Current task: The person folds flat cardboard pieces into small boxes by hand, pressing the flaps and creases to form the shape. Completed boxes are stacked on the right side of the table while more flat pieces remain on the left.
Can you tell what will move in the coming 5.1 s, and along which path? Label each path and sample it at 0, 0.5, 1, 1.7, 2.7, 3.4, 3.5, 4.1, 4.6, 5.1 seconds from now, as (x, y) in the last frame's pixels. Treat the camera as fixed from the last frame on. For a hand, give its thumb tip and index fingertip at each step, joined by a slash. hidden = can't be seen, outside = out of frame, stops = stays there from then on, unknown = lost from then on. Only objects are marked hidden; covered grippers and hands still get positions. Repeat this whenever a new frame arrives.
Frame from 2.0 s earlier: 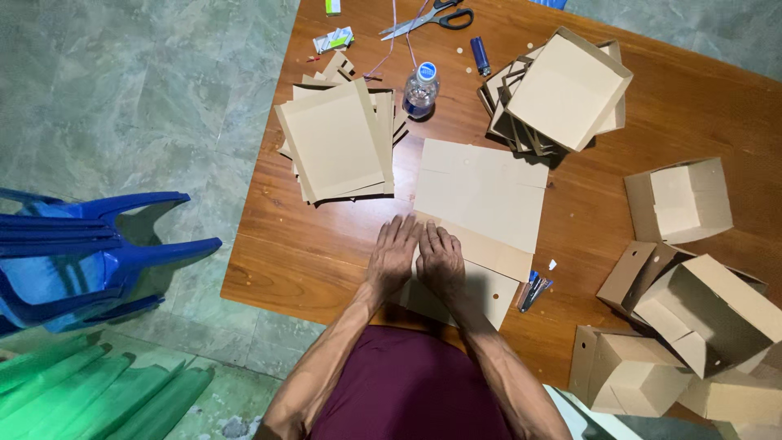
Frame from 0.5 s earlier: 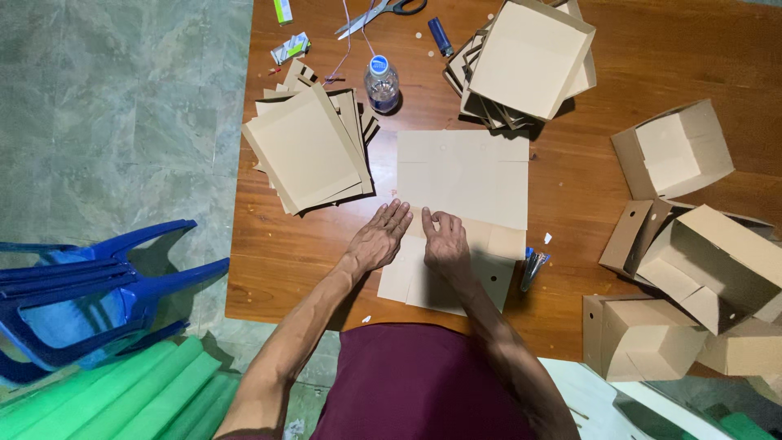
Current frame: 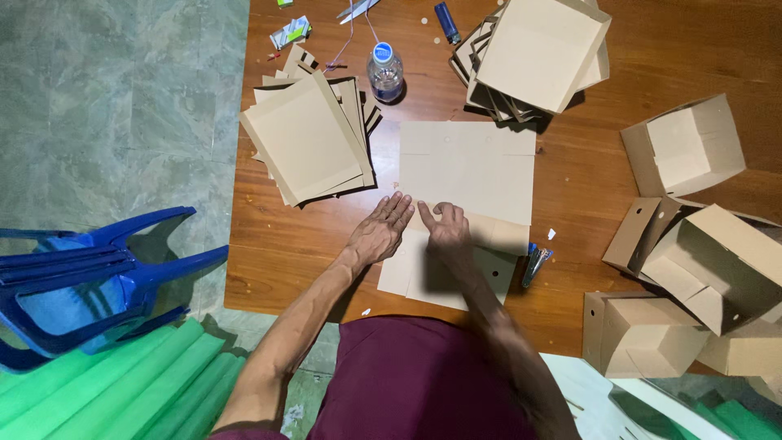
flat die-cut cardboard box blank with flaps: (455, 257) (458, 259) (456, 255) (455, 253) (468, 258) (467, 220) (470, 222) (464, 218) (453, 227) (456, 229)
left hand: (398, 230)/(410, 204) (414, 227)/(416, 198) (417, 228)/(422, 197) (411, 225)/(407, 198) (427, 224)/(443, 213) (425, 259)/(429, 262) (438, 276)/(443, 279) (454, 234)/(441, 200) (445, 265)/(432, 212) (447, 266)/(434, 208)
right hand: (436, 227)/(422, 201) (437, 230)/(423, 208) (444, 231)/(427, 214) (441, 236)/(430, 216) (499, 297)/(506, 282) (531, 220)/(536, 199) (528, 212)/(526, 193) (506, 190)/(507, 171) (470, 186)/(466, 173) (469, 200)/(459, 193)

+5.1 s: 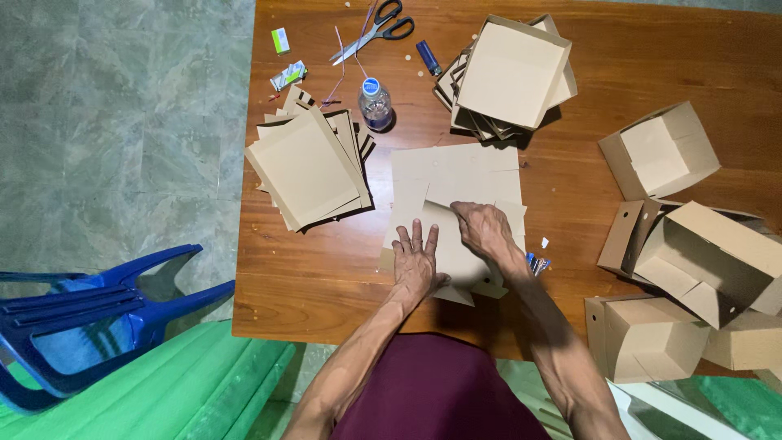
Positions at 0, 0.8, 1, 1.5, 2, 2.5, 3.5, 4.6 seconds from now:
left hand: (449, 279)/(432, 224) (427, 270)/(414, 227) (417, 260)/(409, 224) (433, 250)/(436, 224) (433, 250)/(446, 222) (439, 253)/(449, 222) (448, 254)/(467, 223) (442, 258)/(451, 228)
right hand: (464, 213)/(455, 208) (459, 252)/(451, 231) (456, 252)/(448, 233) (451, 257)/(446, 241) (462, 250)/(459, 236) (473, 249)/(470, 224) (460, 237)/(469, 238) (483, 249)/(478, 232)

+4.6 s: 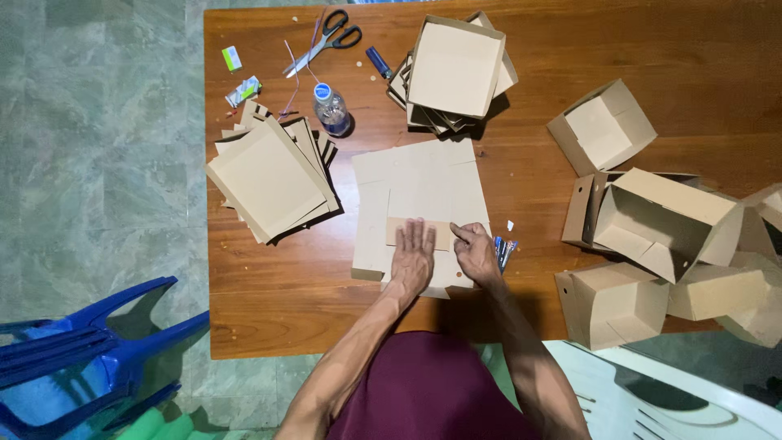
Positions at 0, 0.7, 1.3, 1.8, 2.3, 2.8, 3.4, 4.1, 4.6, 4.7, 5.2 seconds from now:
left hand: (421, 255)/(427, 225) (435, 277)/(451, 230) (442, 271)/(447, 228) (443, 265)/(444, 224) (441, 266)/(445, 225) (439, 274)/(449, 228) (433, 261)/(452, 231) (431, 269)/(452, 233) stops
right hand: (459, 242)/(453, 226) (467, 213)/(462, 185) (467, 208)/(466, 186) (472, 215)/(467, 220) (466, 247)/(461, 239) (466, 254)/(460, 239) (462, 258)/(460, 236) (469, 251)/(464, 236) (464, 249)/(467, 236) (465, 249)/(468, 236) (467, 248)/(465, 226)

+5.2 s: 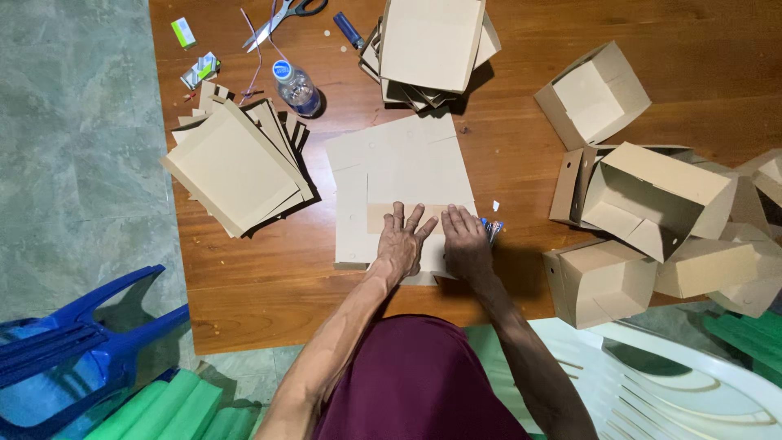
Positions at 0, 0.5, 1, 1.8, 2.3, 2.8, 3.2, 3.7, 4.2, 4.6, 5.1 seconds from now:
flat die-cut cardboard box blank with flaps: (404, 231) (403, 228) (401, 228) (403, 230) (412, 234) (423, 230) (427, 232) (427, 234) (426, 239) stops
left hand: (411, 255)/(434, 217) (414, 257)/(432, 214) (414, 257)/(433, 212) (427, 246)/(438, 205) (404, 238)/(396, 203) (373, 236)/(357, 216) (398, 256)/(372, 214) (389, 253)/(373, 212) (395, 266)/(368, 214) (395, 262)/(359, 216) (401, 262)/(378, 208)
right hand: (450, 235)/(448, 212) (434, 233)/(433, 205) (434, 234)/(441, 205) (482, 227)/(473, 214) (454, 220)/(462, 210) (395, 191)/(399, 163) (391, 182)/(390, 157) (386, 187)/(385, 186) (387, 212)/(381, 206) (387, 231)/(383, 221) (404, 236)/(391, 227)

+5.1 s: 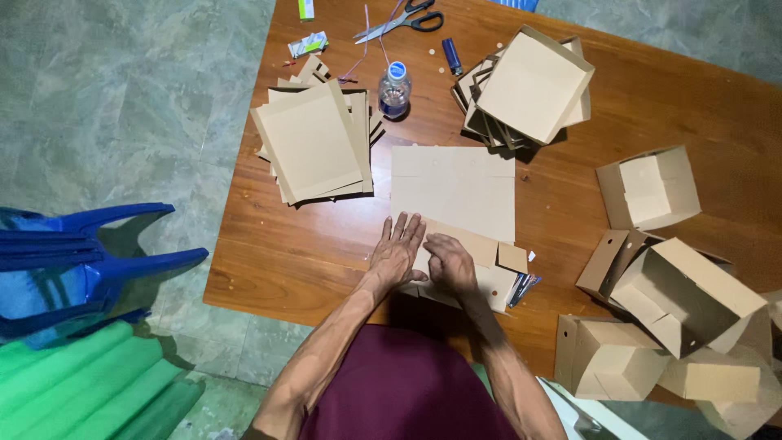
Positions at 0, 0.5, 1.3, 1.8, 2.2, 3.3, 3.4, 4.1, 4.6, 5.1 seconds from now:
flat die-cut cardboard box blank with flaps: (452, 265) (454, 265) (457, 271) (458, 270) (459, 268) (435, 236) stops
left hand: (422, 279)/(421, 222) (413, 253)/(423, 216) (426, 275)/(430, 221) (434, 292)/(421, 216) (418, 275)/(388, 227) (408, 287)/(404, 234) (405, 290)/(403, 233) (394, 267)/(400, 246) (395, 287)/(401, 247) (398, 282)/(404, 253)
right hand: (436, 256)/(427, 243) (456, 244)/(445, 237) (456, 244)/(446, 238) (451, 244)/(445, 237) (457, 262)/(467, 229) (480, 257)/(501, 236) (448, 267)/(453, 250) (460, 288)/(453, 266) (440, 301)/(445, 267) (431, 305)/(439, 266)

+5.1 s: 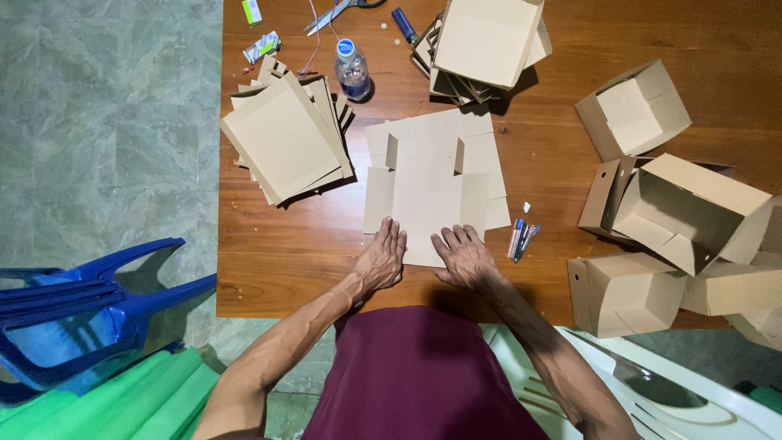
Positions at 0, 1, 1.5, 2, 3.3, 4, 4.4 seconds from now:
left hand: (400, 259)/(400, 230) (383, 251)/(388, 239) (392, 230)/(382, 228) (394, 224)/(373, 225) (410, 258)/(416, 228) (415, 259)/(435, 234) (404, 255)/(414, 227)
right hand: (437, 274)/(437, 235) (467, 251)/(460, 241) (459, 236)/(471, 236) (453, 230)/(478, 224) (424, 236)/(449, 222) (453, 234)/(476, 227) (455, 232)/(477, 226)

